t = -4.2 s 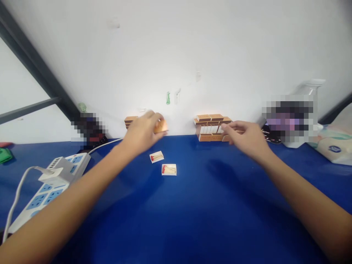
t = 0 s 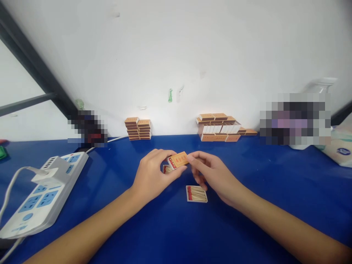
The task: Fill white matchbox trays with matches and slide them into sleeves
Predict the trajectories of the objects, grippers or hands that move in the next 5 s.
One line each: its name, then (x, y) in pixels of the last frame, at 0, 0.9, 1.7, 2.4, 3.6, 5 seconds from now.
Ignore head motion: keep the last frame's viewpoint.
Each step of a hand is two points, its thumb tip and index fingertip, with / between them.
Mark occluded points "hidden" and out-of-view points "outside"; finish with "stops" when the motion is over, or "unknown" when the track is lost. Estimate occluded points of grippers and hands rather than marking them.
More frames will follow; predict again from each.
white tray of matches: (175, 162) (189, 162) (190, 169) stops
orange matchbox sleeve: (179, 159) (259, 123) (245, 126) hidden hidden hidden
orange matchbox sleeve: (131, 120) (131, 120) (131, 121) (131, 122) (133, 120) (204, 142)
left hand: (183, 167)/(179, 157) (186, 171)/(183, 161) (151, 131)/(146, 123) (131, 126)/(129, 120) (138, 126)/(134, 115) (180, 164)/(177, 151)
right hand: (187, 157)/(186, 164) (263, 121)/(266, 124) (242, 125)/(242, 124) (237, 129)/(237, 129) (238, 126)/(238, 128) (211, 137)/(218, 145)

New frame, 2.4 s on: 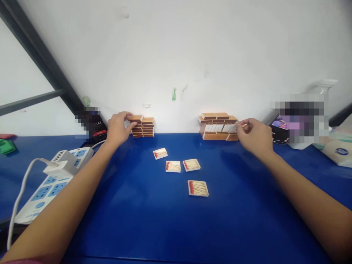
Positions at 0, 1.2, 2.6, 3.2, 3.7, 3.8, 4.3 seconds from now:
white tray of matches: hidden hidden (183, 150) (192, 168) (171, 168) (164, 173) (162, 178)
orange matchbox sleeve: (136, 118) (138, 116) (207, 138) (247, 125) (245, 124) stops
left hand: (135, 123)/(133, 117) (142, 122)/(139, 111) (183, 158)/(181, 146) (190, 175)/(194, 164) (167, 174)/(176, 156) (161, 180)/(170, 162) (149, 125)/(147, 119)
right hand: (239, 127)/(239, 127) (239, 124)/(239, 126) (213, 134)/(220, 141) (252, 123)/(251, 126) (254, 124)/(255, 126) stops

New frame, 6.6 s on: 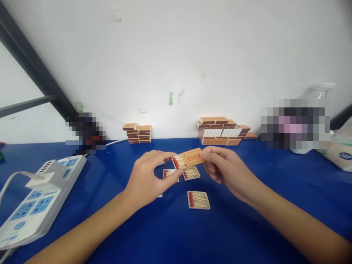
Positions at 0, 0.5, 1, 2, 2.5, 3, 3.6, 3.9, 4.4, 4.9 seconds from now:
white tray of matches: (180, 161) (180, 161) (181, 162) (177, 190) stops
orange matchbox sleeve: (194, 157) (271, 123) (255, 131) (252, 131) hidden hidden hidden hidden hidden hidden
orange matchbox sleeve: (130, 126) (130, 126) (130, 126) (130, 126) (130, 127) (127, 130) (180, 165) (181, 168) (180, 166) (186, 163)
left hand: (181, 171)/(179, 158) (176, 168)/(174, 156) (178, 170)/(177, 157) (175, 201)/(176, 184) (134, 132)/(131, 125) (132, 132)/(126, 132) (182, 171)/(186, 151) (184, 176)/(182, 158) (182, 172)/(178, 159) (181, 173)/(179, 159)
right hand: (198, 152)/(208, 166) (276, 124)/(277, 126) (260, 131)/(260, 136) (257, 129)/(255, 128) (252, 131)/(250, 132) (252, 130)/(251, 132) (185, 164)/(182, 161) (188, 166)/(189, 157) (188, 164)/(185, 168) (196, 153)/(202, 164)

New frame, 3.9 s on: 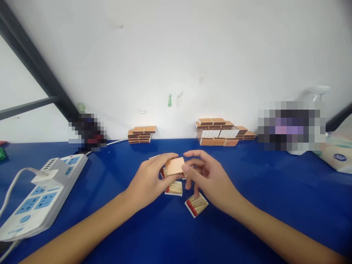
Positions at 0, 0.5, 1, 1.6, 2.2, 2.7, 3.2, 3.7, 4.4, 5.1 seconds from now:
white tray of matches: hidden (165, 169) (170, 167) (168, 170) (172, 164) (176, 171) (188, 195) (184, 203) (177, 197) (177, 197)
orange matchbox sleeve: (175, 166) (175, 164) (181, 161) (179, 163) (211, 135) (255, 127) (252, 130) (252, 132) hidden hidden
left hand: (180, 174)/(178, 157) (178, 171)/(175, 158) (178, 171)/(176, 158) (178, 173)/(176, 156) (174, 171)/(173, 160) (177, 176)/(177, 164) (189, 201)/(194, 186) (185, 212)/(194, 191) (167, 171)/(167, 158) (138, 132)/(140, 129)
right hand: (183, 164)/(186, 156) (183, 162)/(182, 166) (192, 152)/(198, 163) (182, 166)/(187, 163) (219, 134)/(222, 138) (258, 128)/(260, 126) (248, 131)/(248, 132) (249, 134)/(256, 125) (252, 132)/(251, 129) (250, 133)/(248, 132)

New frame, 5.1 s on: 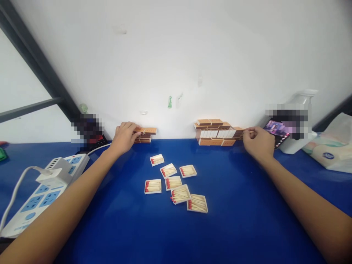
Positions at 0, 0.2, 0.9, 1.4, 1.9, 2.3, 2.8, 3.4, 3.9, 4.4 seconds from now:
white tray of matches: hidden hidden hidden (167, 162) (179, 167) (187, 184) (188, 184) (184, 188) (152, 154) (140, 165)
orange matchbox sleeve: (139, 130) (140, 130) (172, 157) (176, 159) (244, 119) (252, 127) (249, 128) (246, 128) stops
orange matchbox sleeve: (151, 131) (153, 133) (155, 137) stops
left hand: (140, 132)/(142, 129) (141, 133)/(141, 128) (176, 165)/(176, 152) (180, 170)/(178, 154) (183, 177)/(183, 161) (192, 195)/(194, 178) (191, 194)/(193, 177) (190, 201)/(192, 181) (155, 157)/(156, 146) (154, 141)/(155, 134)
right hand: (247, 133)/(245, 132) (246, 133)/(244, 133) (185, 155)/(182, 159) (183, 159)/(185, 169) (250, 122)/(251, 127) (259, 128)/(257, 131) (256, 128)/(254, 131) (252, 128)/(253, 126) (243, 131)/(243, 132) (240, 133)/(239, 133)

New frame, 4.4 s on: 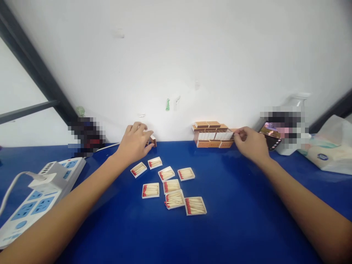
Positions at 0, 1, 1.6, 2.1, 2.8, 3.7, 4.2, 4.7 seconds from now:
white tray of matches: hidden hidden hidden (167, 174) (170, 165) (174, 157) (175, 160) (173, 156)
orange matchbox sleeve: (152, 141) (185, 173) (178, 164) (175, 168) (178, 163) (193, 150) (242, 129) (238, 129)
left hand: (152, 144)/(153, 136) (183, 162)/(183, 152) (182, 171)/(179, 160) (183, 174)/(178, 158) (179, 171)/(178, 158) (174, 166)/(169, 148) (175, 167)/(170, 153) (172, 164)/(168, 152)
right hand: (236, 135)/(236, 136) (183, 166)/(179, 158) (197, 150)/(197, 155) (181, 165)/(185, 175) (185, 165)/(185, 165) (199, 146)/(202, 154) (243, 130)/(249, 129) (239, 127)/(242, 133)

